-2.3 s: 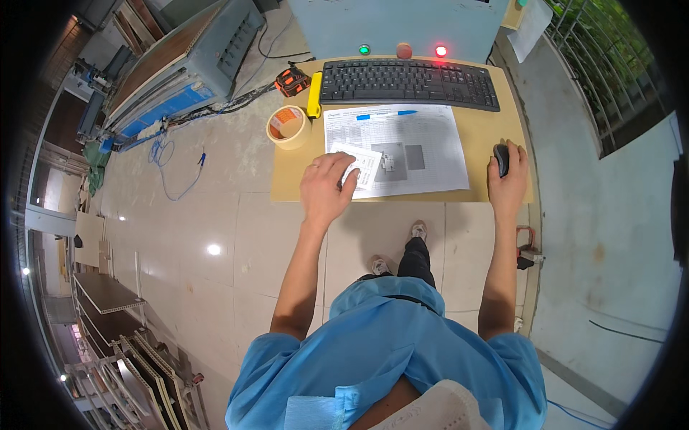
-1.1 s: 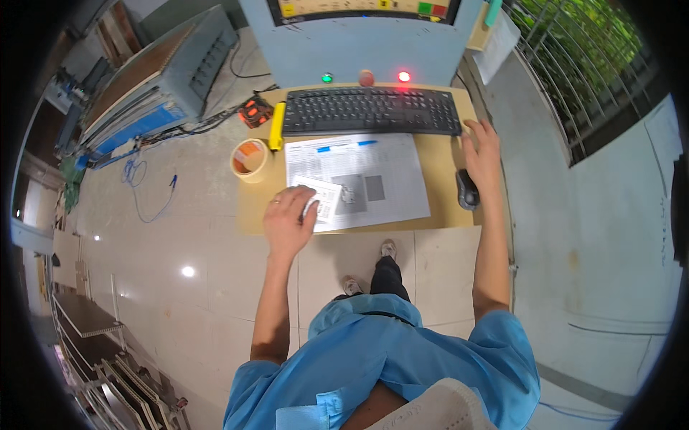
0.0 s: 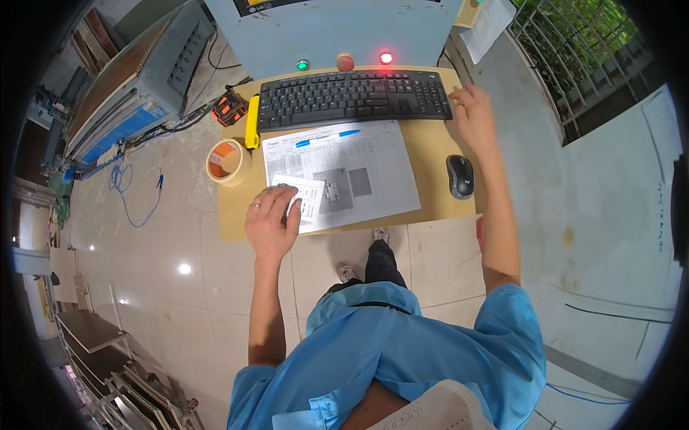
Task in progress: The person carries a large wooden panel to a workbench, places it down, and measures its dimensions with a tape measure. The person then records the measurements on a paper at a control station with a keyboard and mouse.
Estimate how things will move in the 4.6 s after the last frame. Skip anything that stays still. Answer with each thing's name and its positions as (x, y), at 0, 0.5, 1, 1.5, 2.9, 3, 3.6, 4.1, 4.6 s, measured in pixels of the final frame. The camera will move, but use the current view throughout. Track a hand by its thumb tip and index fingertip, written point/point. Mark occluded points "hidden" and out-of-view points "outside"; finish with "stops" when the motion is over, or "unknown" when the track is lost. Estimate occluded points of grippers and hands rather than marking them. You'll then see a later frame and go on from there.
small white paper note: (300, 199) (302, 196) (306, 193) (304, 195) (283, 193) (283, 193) (299, 196) stops
left hand: (296, 202)/(295, 194) (299, 203)/(295, 194) (302, 202)/(298, 192) (300, 202)/(296, 191) (331, 161)/(327, 142) (332, 162)/(327, 142) (285, 203)/(277, 185) stops
right hand: (460, 107)/(453, 97) (425, 112)/(414, 101) (474, 143)/(480, 124) (449, 170)/(469, 150) (450, 170)/(467, 152) unknown

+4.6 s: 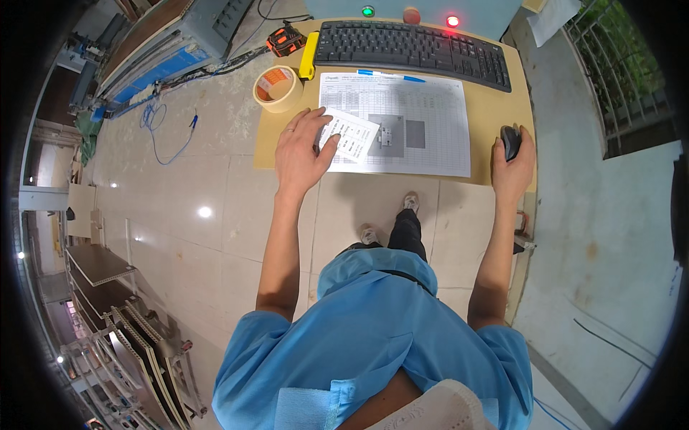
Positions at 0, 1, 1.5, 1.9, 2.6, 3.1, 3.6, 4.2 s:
orange and black tape measure: (285, 41) (285, 41) (285, 41) (285, 41) (285, 41) (285, 41) (285, 41) (288, 26)
black computer mouse: (510, 142) (511, 143) (513, 143) (511, 145) (510, 144) (516, 145) (457, 127) hidden
small white paper note: (349, 135) (351, 137) (349, 138) (348, 138) (345, 139) (348, 137) (330, 133) hidden
left hand: (335, 138)/(327, 119) (337, 137)/(332, 116) (334, 137)/(328, 118) (329, 139)/(325, 122) (324, 143)/(321, 125) (330, 143)/(326, 123) (256, 170)/(250, 153) (218, 155)/(222, 145)
right hand: (502, 142)/(522, 127) (501, 142)/(525, 129) (503, 139)/(527, 129) (500, 146)/(523, 131) (497, 148)/(520, 131) (516, 143)/(537, 134) (320, 65)/(318, 29) (280, 40)/(285, 19)

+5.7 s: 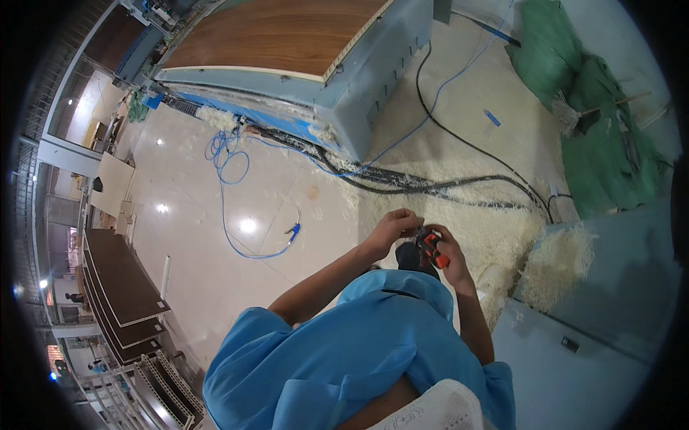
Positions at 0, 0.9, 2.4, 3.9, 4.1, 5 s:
orange and black tape measure: (432, 246) (402, 68) outside (377, 8) (401, 36) (485, 214)
left hand: (419, 220)/(417, 224) (403, 60)/(401, 75) outside (385, 11)/(375, 19) (409, 38)/(400, 45) (491, 219)/(488, 219)
right hand: (439, 243)/(425, 230) (407, 61)/(408, 66) (397, 5)/(397, 7) (394, 12)/(394, 11) (411, 46)/(411, 44) (473, 261)/(469, 262)

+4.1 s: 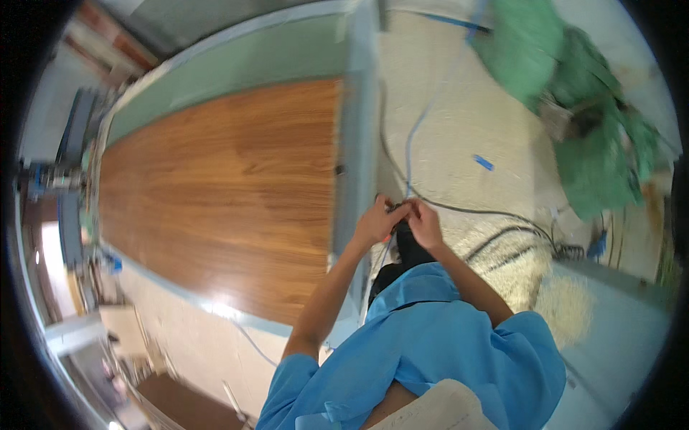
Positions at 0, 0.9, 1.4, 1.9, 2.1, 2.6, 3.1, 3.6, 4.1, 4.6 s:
orange and black tape measure: (392, 213) (505, 365) outside outside stops
left hand: (406, 209)/(390, 210) (508, 353)/(506, 351) outside outside outside outside outside outside stops
right hand: (408, 213)/(405, 205) (497, 383)/(494, 378) (449, 422)/(445, 420) (408, 419)/(409, 419) outside outside outside (580, 428)/(584, 425) (582, 420)/(583, 419) (585, 417)/(586, 416)

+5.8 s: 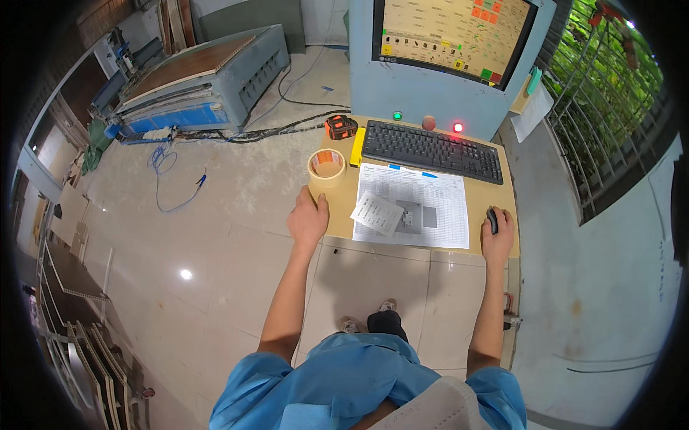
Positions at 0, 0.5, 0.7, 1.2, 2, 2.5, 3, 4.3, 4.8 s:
black computer mouse: (493, 220) (491, 224) (491, 225) (491, 220) (493, 220) (492, 222) (493, 220) (495, 218) (502, 234)
left hand: (322, 197)/(308, 188) (323, 197)/(309, 189) (323, 196)/(310, 189) (322, 196)/(311, 190) (322, 196)/(308, 186) (322, 197)/(308, 187) (323, 196)/(307, 186) (309, 190)/(297, 187) (315, 169)/(301, 165)
right hand: (488, 222)/(496, 208) (487, 225)/(491, 211) (486, 226)/(490, 212) (488, 222)/(496, 206) (489, 221)/(496, 205) (488, 223)/(493, 209) (489, 222)/(500, 208) (482, 214)/(504, 205) (414, 379)/(416, 381)

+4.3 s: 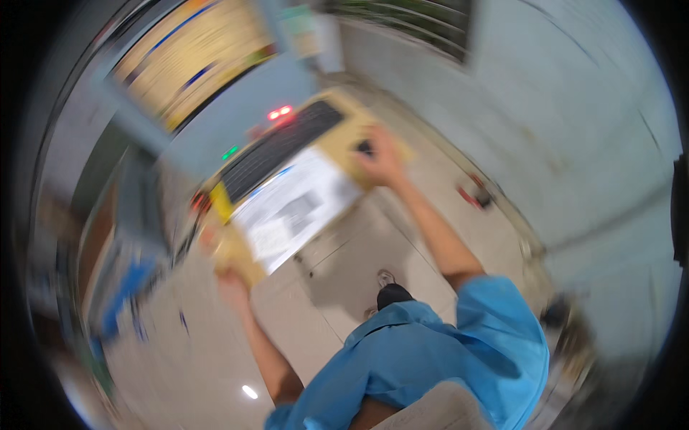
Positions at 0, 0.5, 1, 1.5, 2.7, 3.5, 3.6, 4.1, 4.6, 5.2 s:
black computer mouse: (365, 148) (377, 155) stops
left hand: (229, 264)/(222, 268) (220, 245)/(212, 250) (344, 286)/(343, 288) (627, 365)/(638, 330) unknown
right hand: (355, 154)/(367, 129) (449, 312)/(454, 310) (488, 410)/(483, 410) (542, 400)/(542, 403) (555, 397)/(557, 399) (494, 338)/(494, 341) (487, 306)/(487, 306) (399, 186)/(392, 180) (308, 200)/(300, 179) (310, 185)/(308, 164)

